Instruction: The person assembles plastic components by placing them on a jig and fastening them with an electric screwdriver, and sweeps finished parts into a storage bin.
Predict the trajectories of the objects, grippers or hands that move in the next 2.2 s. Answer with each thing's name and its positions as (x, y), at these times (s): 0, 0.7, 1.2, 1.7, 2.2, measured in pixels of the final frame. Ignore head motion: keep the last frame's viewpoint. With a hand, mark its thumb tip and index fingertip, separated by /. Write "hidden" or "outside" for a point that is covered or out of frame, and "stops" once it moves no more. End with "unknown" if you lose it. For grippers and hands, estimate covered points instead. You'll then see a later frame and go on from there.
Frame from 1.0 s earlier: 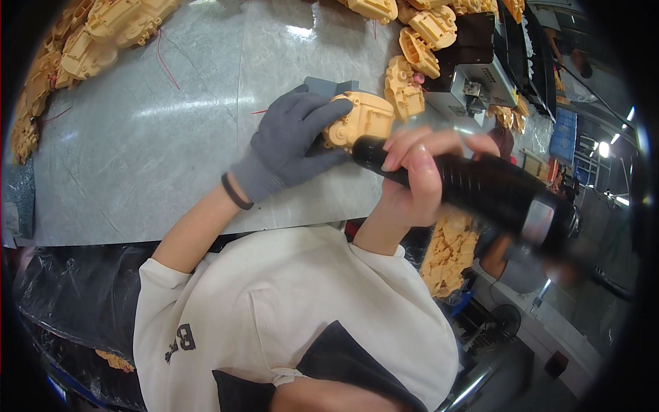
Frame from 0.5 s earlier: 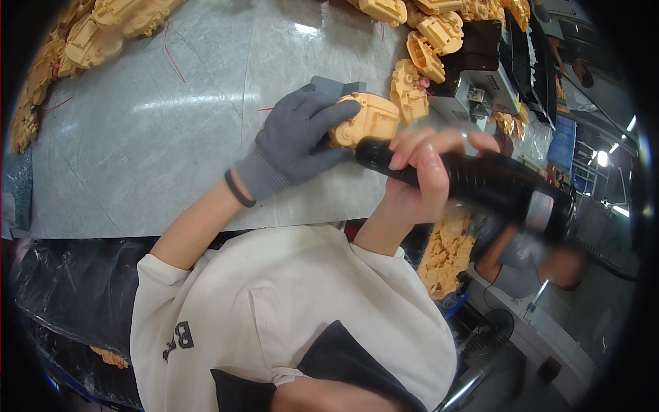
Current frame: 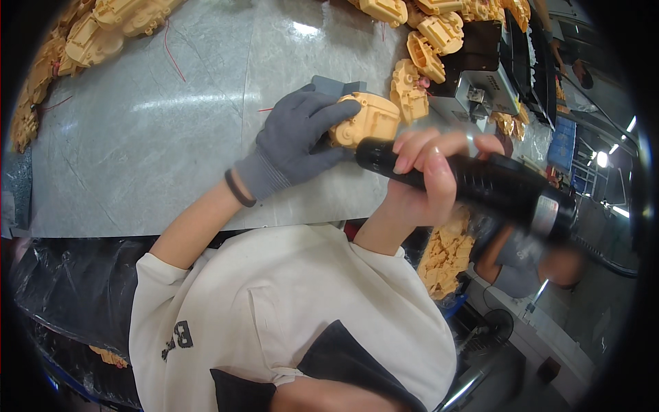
black electric screwdriver: (476, 183) (476, 180) (473, 162) (501, 202) (533, 148)
right hand: (440, 159)/(491, 129) (435, 150)/(490, 127) (411, 133)/(461, 105) (474, 169)/(515, 145) (515, 122)/(536, 120)

